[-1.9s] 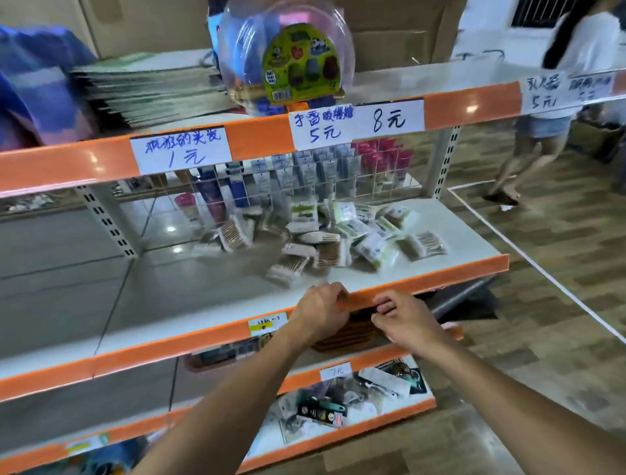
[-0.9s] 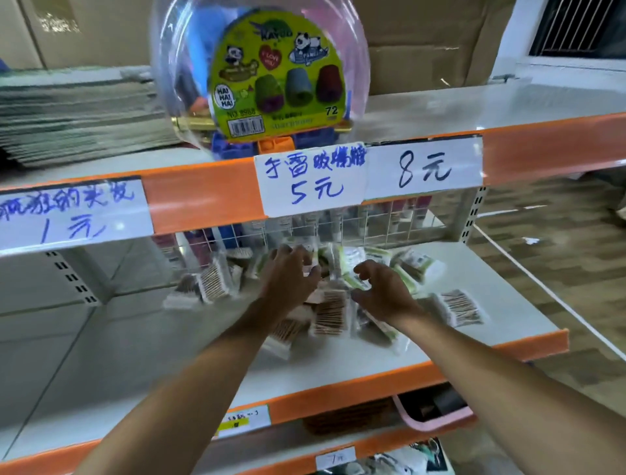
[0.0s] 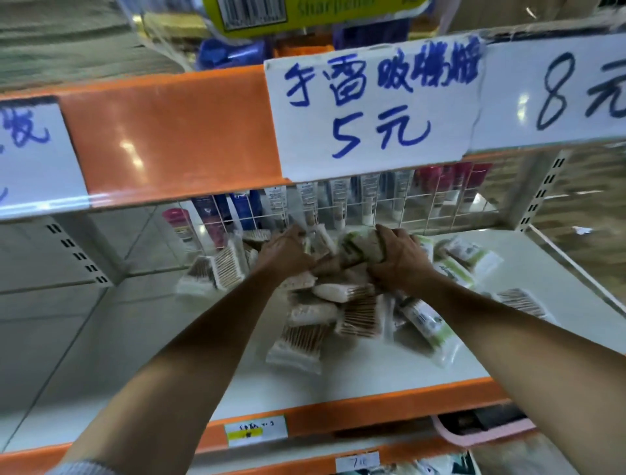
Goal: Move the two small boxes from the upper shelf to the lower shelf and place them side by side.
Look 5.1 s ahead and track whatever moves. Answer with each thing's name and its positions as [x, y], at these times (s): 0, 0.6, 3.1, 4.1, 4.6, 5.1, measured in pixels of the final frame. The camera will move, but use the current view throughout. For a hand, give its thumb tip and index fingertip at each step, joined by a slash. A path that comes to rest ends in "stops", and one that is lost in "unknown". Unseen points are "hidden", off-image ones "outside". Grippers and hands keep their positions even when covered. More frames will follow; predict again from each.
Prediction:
green-label cotton swab pack: [315, 243] [287, 272] [288, 272] [232, 271] [211, 310] [126, 402]
green-label cotton swab pack: hidden [393, 251] [476, 268] [400, 249] [338, 261] [217, 337]
left hand: [320, 264]/[307, 232] [309, 292]/[300, 259] [296, 268]/[285, 260] [222, 268]/[226, 259] [198, 309]/[194, 298] [106, 409]/[104, 398]
right hand: [370, 268]/[379, 224] [389, 273]/[400, 234] [458, 273]/[483, 275] [397, 251]/[400, 241] [336, 264]/[335, 249] [210, 337]/[211, 308]

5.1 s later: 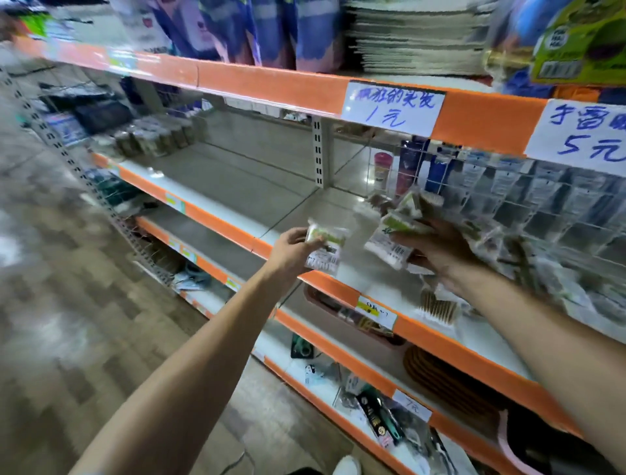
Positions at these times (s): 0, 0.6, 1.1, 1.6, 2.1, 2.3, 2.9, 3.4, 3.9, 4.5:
green-label cotton swab pack: [326, 248] [235, 279] [142, 272] [93, 263] [108, 213] [110, 188] [157, 159] [196, 139] [205, 136] [205, 134]
green-label cotton swab pack: [393, 240] [274, 273] [170, 259] [129, 246] [130, 199] [131, 178] [161, 154] [168, 141] [158, 135] [164, 133]
left hand: [323, 242]/[321, 238] [232, 274]/[229, 269] [137, 271]/[138, 262] [84, 269]/[92, 255] [103, 217]/[109, 208] [106, 191]/[114, 184] [152, 159]/[152, 152] [189, 144]/[192, 139] [198, 135]/[202, 136] [200, 136]/[200, 135]
right hand: [391, 237]/[397, 223] [274, 274]/[280, 260] [176, 260]/[180, 251] [135, 248]/[146, 241] [137, 201]/[146, 198] [138, 183]/[146, 181] [174, 162]/[183, 165] [191, 152]/[195, 152] [185, 150]/[189, 148] [185, 149]/[192, 150]

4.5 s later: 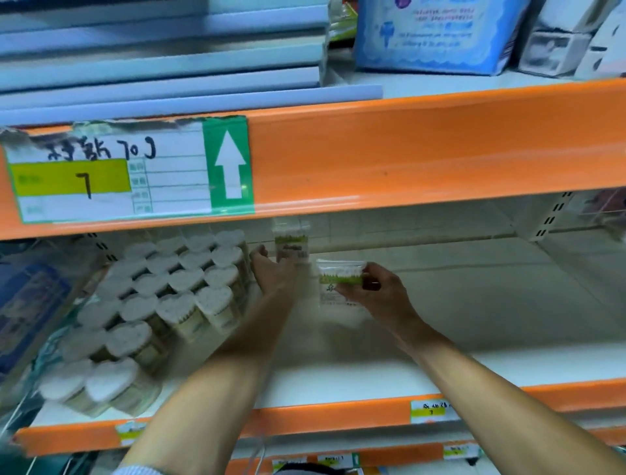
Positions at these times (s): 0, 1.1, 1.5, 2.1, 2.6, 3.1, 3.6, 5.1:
green-label cotton swab pack: [340, 282] [291, 253] stops
left hand: [292, 251]/[269, 249] [301, 320]/[292, 292] [382, 327]/[395, 319] outside outside outside outside outside
right hand: [339, 289]/[350, 283] [296, 264]/[322, 248] [396, 308]/[401, 296] outside outside outside outside outside

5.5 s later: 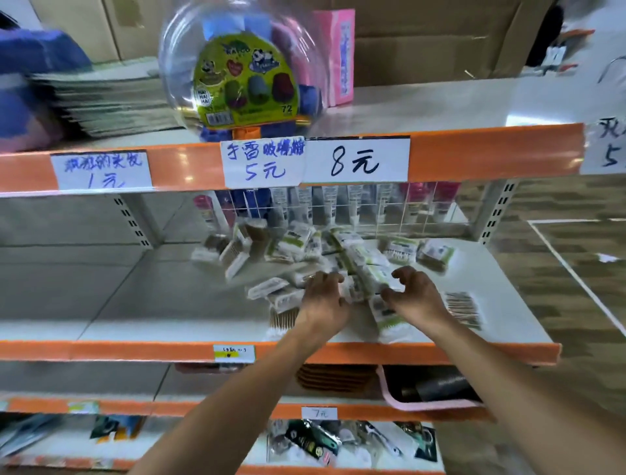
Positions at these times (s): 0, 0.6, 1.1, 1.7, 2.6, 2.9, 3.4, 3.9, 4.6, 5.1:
green-label cotton swab pack: [350, 289] [344, 291] [346, 290] [338, 280] [282, 297] [205, 344] [8, 445] outside outside outside
green-label cotton swab pack: [377, 279] [370, 284] [375, 280] [380, 285] [332, 288] [271, 310] [108, 374] outside outside outside
left hand: [338, 301]/[338, 279] [341, 310]/[326, 279] [334, 310]/[324, 289] [331, 287]/[328, 283] [266, 287]/[268, 292] [192, 349]/[198, 349] [16, 443]/[25, 441] outside outside outside
right hand: [382, 286]/[393, 274] [367, 306]/[383, 270] [373, 285]/[382, 271] [387, 287]/[388, 272] [324, 293]/[342, 289] [260, 321]/[270, 309] [91, 395]/[113, 374] outside outside outside

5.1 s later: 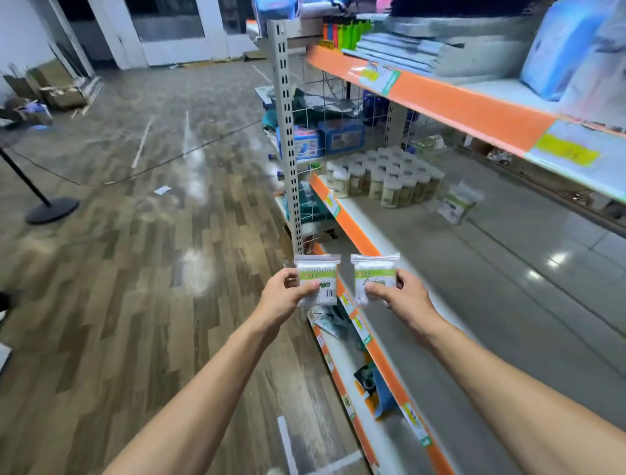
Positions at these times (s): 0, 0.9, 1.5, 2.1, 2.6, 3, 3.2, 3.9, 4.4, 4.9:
green-label cotton swab pack: [317, 280] [402, 214] [441, 208] [445, 206] [456, 195] [456, 195] [456, 195] [456, 195] hidden hidden
green-label cotton swab pack: [376, 279] [427, 235] [455, 237] [446, 228] [440, 208] stops
left hand: [320, 282]/[311, 277] [395, 217]/[392, 209] [437, 209]/[437, 201] [439, 206]/[440, 194] [398, 222]/[409, 214] [384, 220]/[395, 213] [380, 218]/[390, 212] [396, 240]/[409, 241] [444, 293]/[460, 296] outside
right hand: [368, 287]/[372, 278] [417, 237]/[427, 236] [447, 240]/[457, 237] [436, 232]/[449, 230] [430, 211]/[443, 212] [434, 213]/[452, 214] [435, 213]/[456, 218] [424, 239]/[438, 237] [457, 300]/[487, 304] outside

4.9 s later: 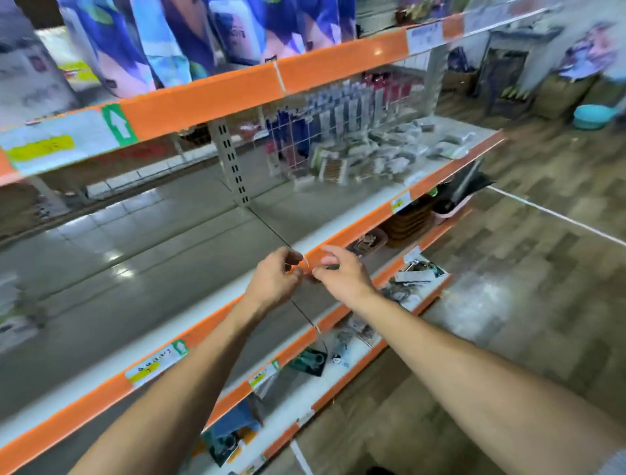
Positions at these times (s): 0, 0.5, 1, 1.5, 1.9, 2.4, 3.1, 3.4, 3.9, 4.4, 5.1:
green-label cotton swab pack: hidden hidden [410, 155] [410, 155] [410, 155] [409, 155] [410, 153] [402, 151] [382, 176] [343, 210] [272, 313]
green-label cotton swab pack: hidden [449, 150] [449, 150] [449, 150] [449, 150] [444, 147] [446, 130] [444, 130] [414, 153] [380, 181] [307, 263]
left hand: [299, 268]/[299, 259] [397, 248]/[399, 242] [428, 200]/[431, 196] [448, 161]/[437, 163] [436, 145]/[426, 146] [421, 145]/[410, 143] [430, 144]/[410, 139] [421, 142]/[406, 139] [401, 164]/[387, 162] [367, 198]/[350, 203] [301, 294]/[279, 309]
right hand: [316, 270]/[321, 250] [418, 246]/[423, 233] [444, 204]/[445, 200] [456, 167]/[456, 165] [461, 140]/[469, 134] [446, 147]/[453, 143] [450, 129]/[451, 124] [446, 129]/[443, 120] [417, 150]/[416, 145] [382, 174]/[375, 171] [312, 263]/[305, 252]

